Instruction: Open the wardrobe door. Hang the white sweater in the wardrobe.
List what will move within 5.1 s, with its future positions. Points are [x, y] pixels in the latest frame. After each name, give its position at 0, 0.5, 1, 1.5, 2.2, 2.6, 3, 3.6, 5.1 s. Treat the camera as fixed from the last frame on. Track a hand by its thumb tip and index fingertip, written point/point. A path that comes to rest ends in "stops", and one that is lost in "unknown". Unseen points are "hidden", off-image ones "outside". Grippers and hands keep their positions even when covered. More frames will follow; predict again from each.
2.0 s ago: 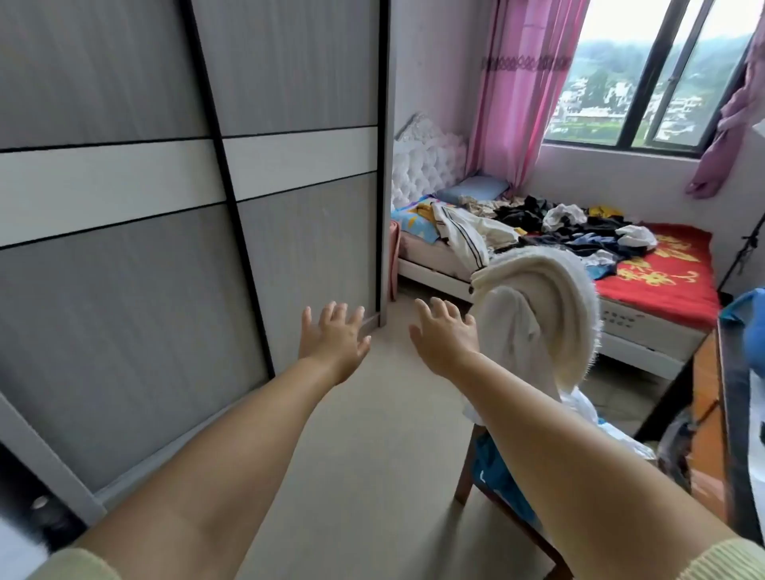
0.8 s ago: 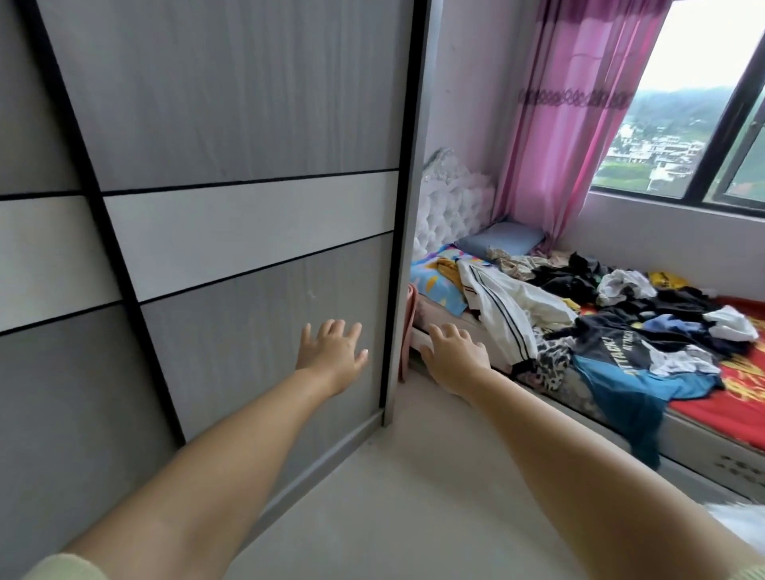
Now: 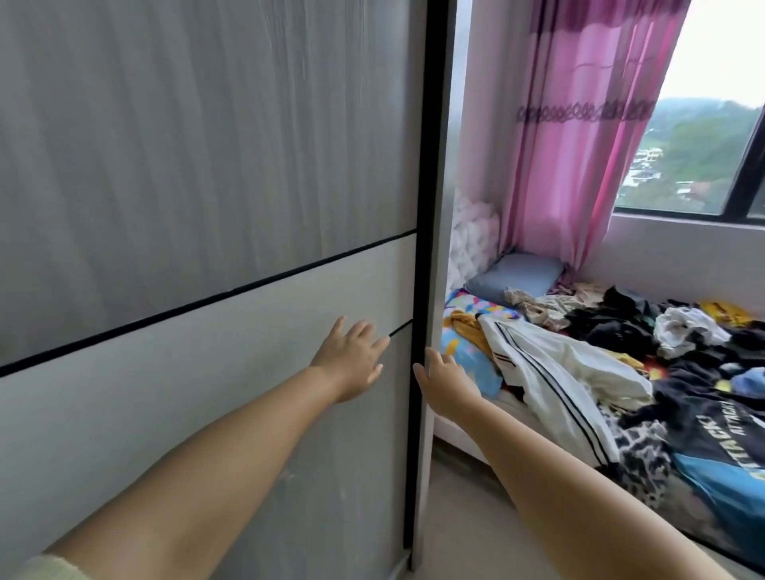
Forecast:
gray sliding wardrobe door with white band: [221, 359] [280, 286] [272, 304] [149, 374] outside hidden hidden outside hidden
left hand: [381, 360]/[384, 330] [412, 269]/[422, 257] [401, 279]/[408, 267] [331, 314]/[338, 304] [74, 468]/[91, 462] outside outside [110, 493]/[91, 480] unknown
right hand: [417, 363]/[427, 348] [406, 307]/[417, 305] [398, 303]/[408, 306] [335, 348]/[344, 338] [127, 528]/[137, 509] outside outside [157, 486]/[155, 446] unknown

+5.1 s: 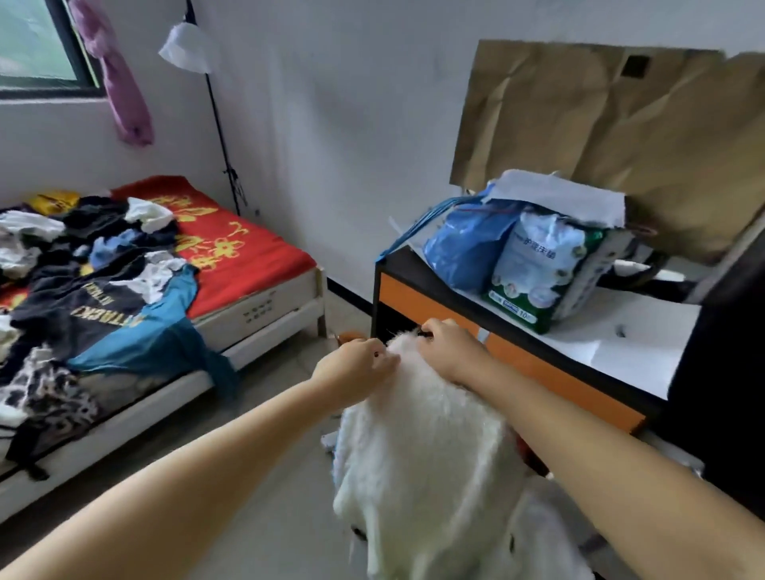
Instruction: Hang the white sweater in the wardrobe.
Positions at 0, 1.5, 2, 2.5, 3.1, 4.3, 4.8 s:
fluffy white sweater: [424, 454] [220, 382] [15, 483] outside hidden hidden hidden
left hand: [392, 354]/[384, 357] [79, 468]/[90, 461] unknown

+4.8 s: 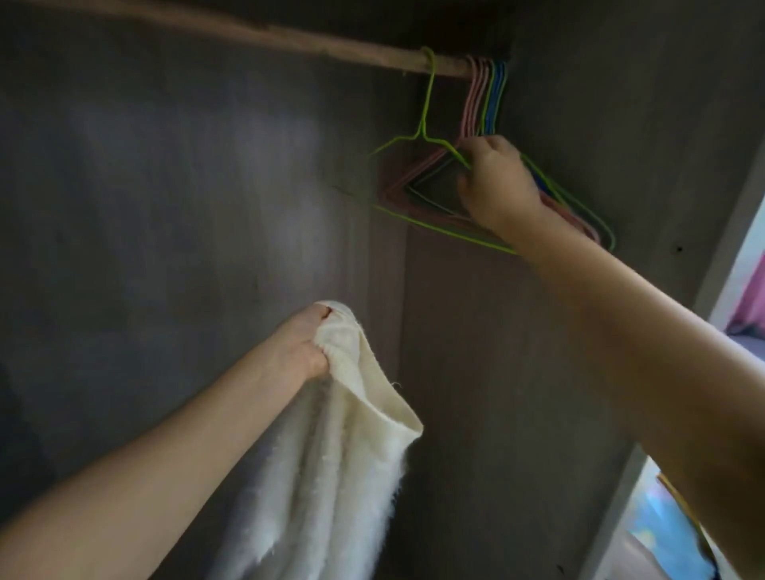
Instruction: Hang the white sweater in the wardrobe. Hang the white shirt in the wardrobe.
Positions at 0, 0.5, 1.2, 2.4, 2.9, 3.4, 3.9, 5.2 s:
fluffy white sweater: [418, 532] [322, 459] outside outside [152, 510] outside outside hidden
lime green hanger: [430, 179] [401, 174] [431, 403] [353, 501] [0, 297] outside outside hidden
right hand: [463, 173]/[466, 141] [442, 179]/[434, 183] [482, 369]/[449, 403] [347, 464]/[351, 474] [66, 311]/[44, 275] outside outside unknown

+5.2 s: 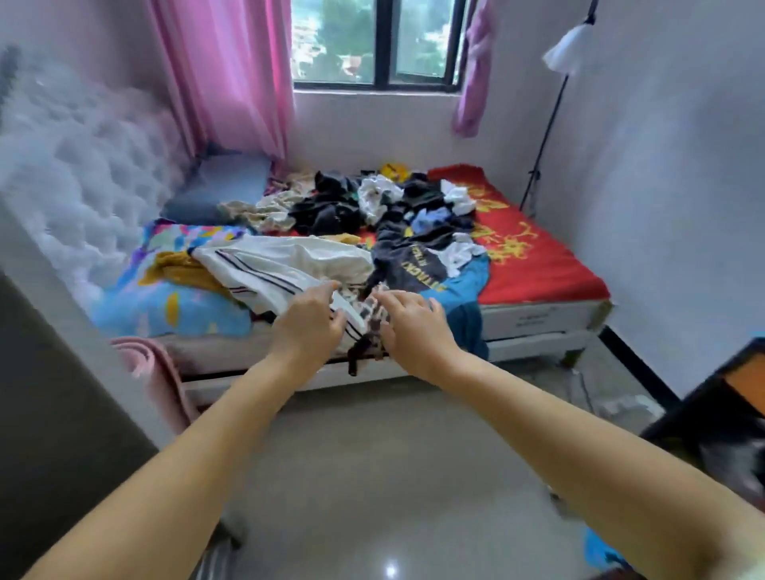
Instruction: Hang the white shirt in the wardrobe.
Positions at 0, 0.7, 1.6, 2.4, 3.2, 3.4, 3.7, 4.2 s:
white collared shirt: hidden outside outside [463, 372] [441, 358] [449, 368] [430, 367] [453, 369]
left hand: [339, 306]/[337, 279] outside outside [427, 273]/[431, 275] [425, 284]/[410, 285] [401, 268]/[398, 285] [406, 252]/[403, 277] [434, 320]/[438, 303]
right hand: [384, 320]/[374, 290] outside outside [518, 256]/[507, 265] [434, 229]/[424, 235] [447, 248]/[453, 230] [458, 249]/[453, 264] [414, 205]/[416, 228]

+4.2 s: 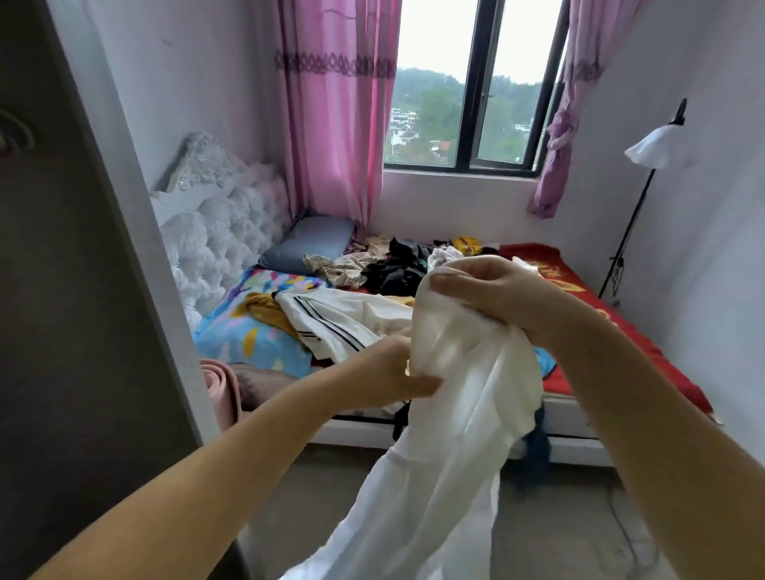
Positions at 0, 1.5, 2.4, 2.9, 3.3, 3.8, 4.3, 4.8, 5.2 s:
white collared shirt: [448, 431] [23, 391] outside outside outside outside outside outside outside
left hand: [443, 382]/[449, 367] outside outside outside outside outside outside outside outside
right hand: [423, 277]/[421, 296] [21, 230]/[55, 252] outside outside outside outside outside [61, 363]/[67, 370] outside

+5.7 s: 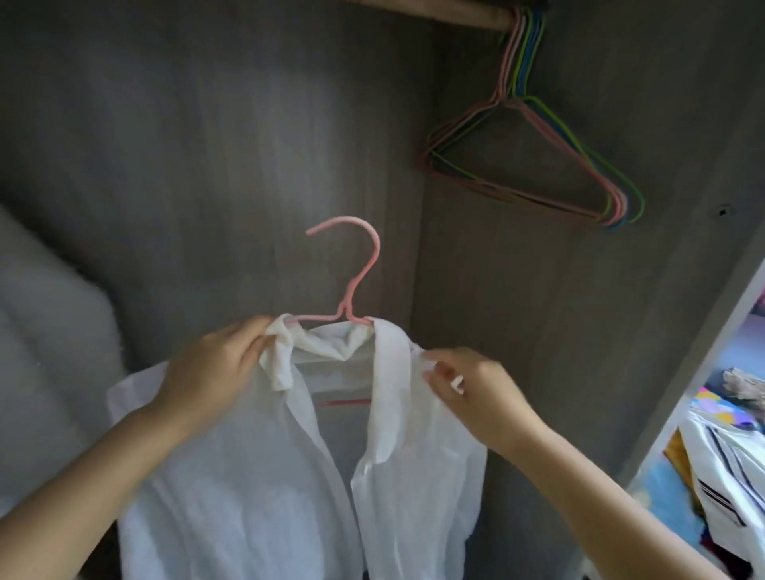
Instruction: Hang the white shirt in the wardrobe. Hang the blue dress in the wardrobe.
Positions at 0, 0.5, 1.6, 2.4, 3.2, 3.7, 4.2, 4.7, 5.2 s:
white collared shirt: [311, 466] [326, 433] [284, 434] [336, 439] [153, 251] outside hidden hidden hidden
pink hanger: [344, 353] [271, 318] [232, 305] [327, 314] outside outside hidden hidden hidden
left hand: [268, 337]/[279, 320] [198, 306]/[206, 306] [170, 291]/[162, 321] [258, 302]/[249, 304] [3, 174]/[22, 155] outside [413, 247]/[426, 251] outside unknown
right hand: [422, 371]/[415, 341] [435, 318]/[445, 326] [426, 344]/[434, 365] [400, 305]/[395, 311] outside/[34, 9] outside [443, 270]/[438, 237] outside unknown

